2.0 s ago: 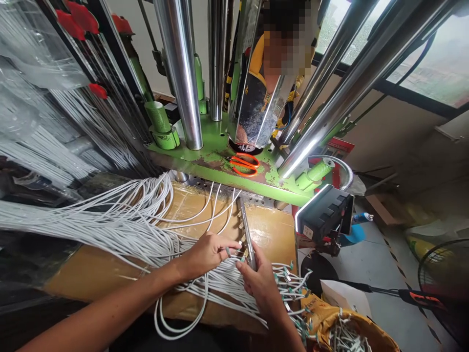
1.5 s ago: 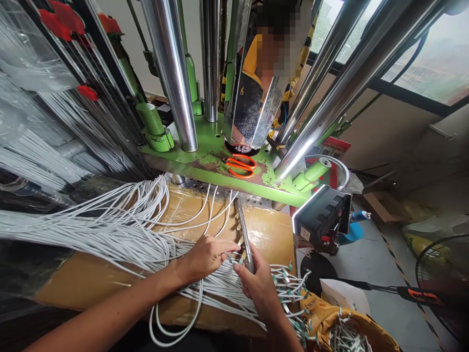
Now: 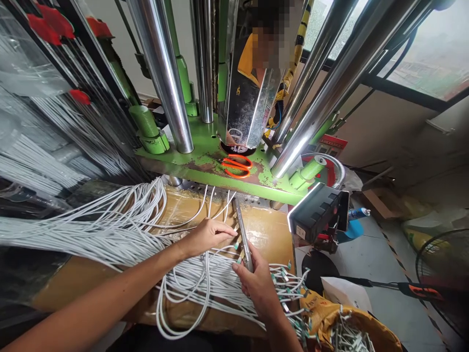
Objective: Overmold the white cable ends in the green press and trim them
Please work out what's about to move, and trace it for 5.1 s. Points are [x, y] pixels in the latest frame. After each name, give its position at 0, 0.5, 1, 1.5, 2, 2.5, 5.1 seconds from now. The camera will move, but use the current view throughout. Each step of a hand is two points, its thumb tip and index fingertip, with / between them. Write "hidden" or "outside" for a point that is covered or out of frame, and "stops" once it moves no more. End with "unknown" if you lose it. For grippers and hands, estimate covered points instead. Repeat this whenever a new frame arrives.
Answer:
metal jig bar with pins: [243, 235] [243, 235] [243, 235] [250, 236] [249, 237] [249, 237] [257, 251]
small bunch of white cables: [207, 271] [207, 271] [207, 272] [215, 262] [213, 260] [212, 259] [217, 259]
small bunch of white cables: [211, 205] [211, 205] [211, 205] [211, 205] [211, 205] [211, 205] [205, 181]
left hand: [230, 236]/[238, 237] [230, 235]/[237, 235] [229, 234]/[237, 234] [223, 231]/[229, 223] [219, 209]/[224, 204] [233, 225]/[240, 228] [217, 177]/[224, 184]
right hand: [234, 263]/[242, 240] [235, 263]/[242, 240] [234, 264]/[241, 241] [243, 268]/[248, 244] stops

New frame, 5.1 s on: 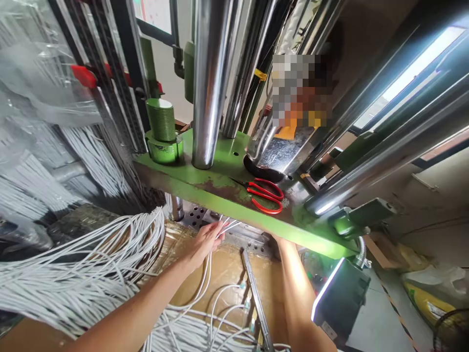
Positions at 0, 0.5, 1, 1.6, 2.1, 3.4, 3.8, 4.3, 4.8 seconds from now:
metal jig bar with pins: hidden hidden [273, 272] [274, 273] [276, 274] [276, 284] stops
small bunch of white cables: [218, 231] [231, 232] [251, 295] [253, 295] [257, 297] [256, 303] [257, 308] [256, 311] [250, 310]
left hand: [227, 220]/[231, 224] [229, 227]/[232, 230] [250, 288]/[247, 294] [252, 288]/[249, 295] [255, 293]/[252, 298] [252, 291]/[251, 298] [250, 293]/[248, 299] [251, 297]/[248, 304] [252, 301]/[244, 317]

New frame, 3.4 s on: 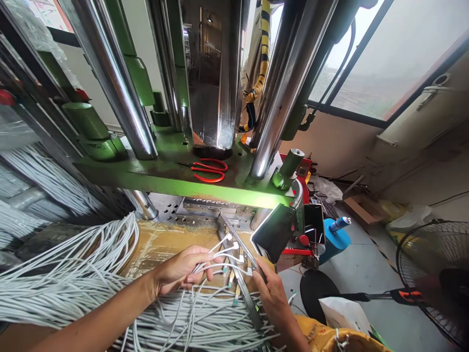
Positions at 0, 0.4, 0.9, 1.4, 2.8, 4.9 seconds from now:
metal jig bar with pins: [242, 284] [242, 284] [242, 284] [242, 284] [240, 266] hidden
metal jig bar with pins: [244, 247] [244, 249] [243, 249] [243, 250] [231, 235] [231, 235]
small bunch of white cables: [194, 303] [194, 303] [194, 303] [194, 303] [196, 290] [204, 227]
left hand: [217, 255]/[221, 263] [217, 257]/[220, 265] [218, 260]/[220, 269] [218, 263]/[215, 278] [108, 201]/[102, 192] [205, 203]/[204, 200]
right hand: [255, 271]/[249, 264] [255, 271]/[249, 262] [256, 274]/[248, 261] [255, 275]/[250, 263] [255, 304]/[248, 294] [233, 203]/[228, 202]

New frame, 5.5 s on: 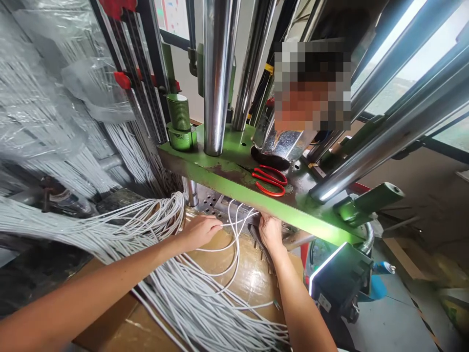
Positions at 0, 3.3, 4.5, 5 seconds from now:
small bunch of white cables: [234, 227] [224, 235] stops
small bunch of white cables: hidden hidden [225, 297] [226, 282]
left hand: [220, 230]/[216, 238] outside [206, 302]/[212, 293] [218, 284]/[209, 297]
right hand: [264, 218]/[258, 214] outside [235, 318]/[237, 290] [233, 290]/[237, 306]

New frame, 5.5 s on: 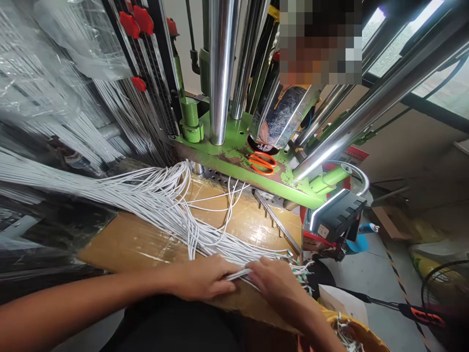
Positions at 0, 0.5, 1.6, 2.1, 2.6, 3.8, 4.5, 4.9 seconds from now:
metal jig bar with pins: [277, 221] [277, 221] [258, 225] stops
small bunch of white cables: [238, 274] [241, 274] [236, 257] [241, 260] [230, 255] [225, 252] [231, 250] [230, 250]
left hand: [233, 283]/[227, 291] [245, 281]/[233, 295] [241, 258]/[255, 259] [238, 258]/[257, 259] [250, 239]/[250, 241] [245, 244]/[250, 249] [246, 222]/[244, 227] [257, 225]/[256, 229]
right hand: [255, 274]/[253, 274] [258, 264]/[250, 255] [258, 252]/[255, 237] [260, 252]/[259, 231] [253, 255]/[258, 234] stops

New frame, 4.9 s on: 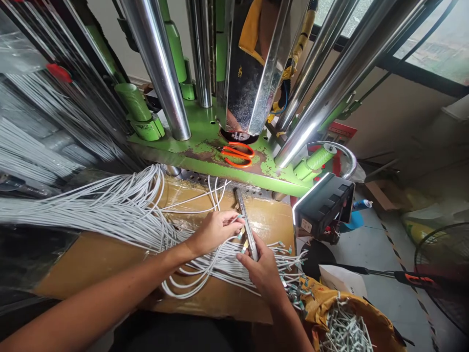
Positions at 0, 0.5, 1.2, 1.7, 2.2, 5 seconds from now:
metal jig bar with pins: [246, 224] [247, 224] [247, 224] [247, 225] [248, 227] [257, 243]
small bunch of white cables: [215, 195] [215, 195] [215, 195] [215, 195] [215, 195] [231, 194]
small bunch of white cables: [214, 255] [206, 256] [210, 247] [211, 245] [213, 241] [221, 234]
left hand: [242, 224]/[242, 228] [230, 226]/[239, 227] [230, 213]/[232, 205] [231, 211]/[238, 212] [235, 210]/[242, 209] [235, 190]/[238, 200]
right hand: [240, 255]/[245, 231] [240, 255]/[246, 230] [240, 254]/[245, 231] [240, 254]/[246, 230] [244, 256]/[249, 232] [277, 213]/[270, 224]

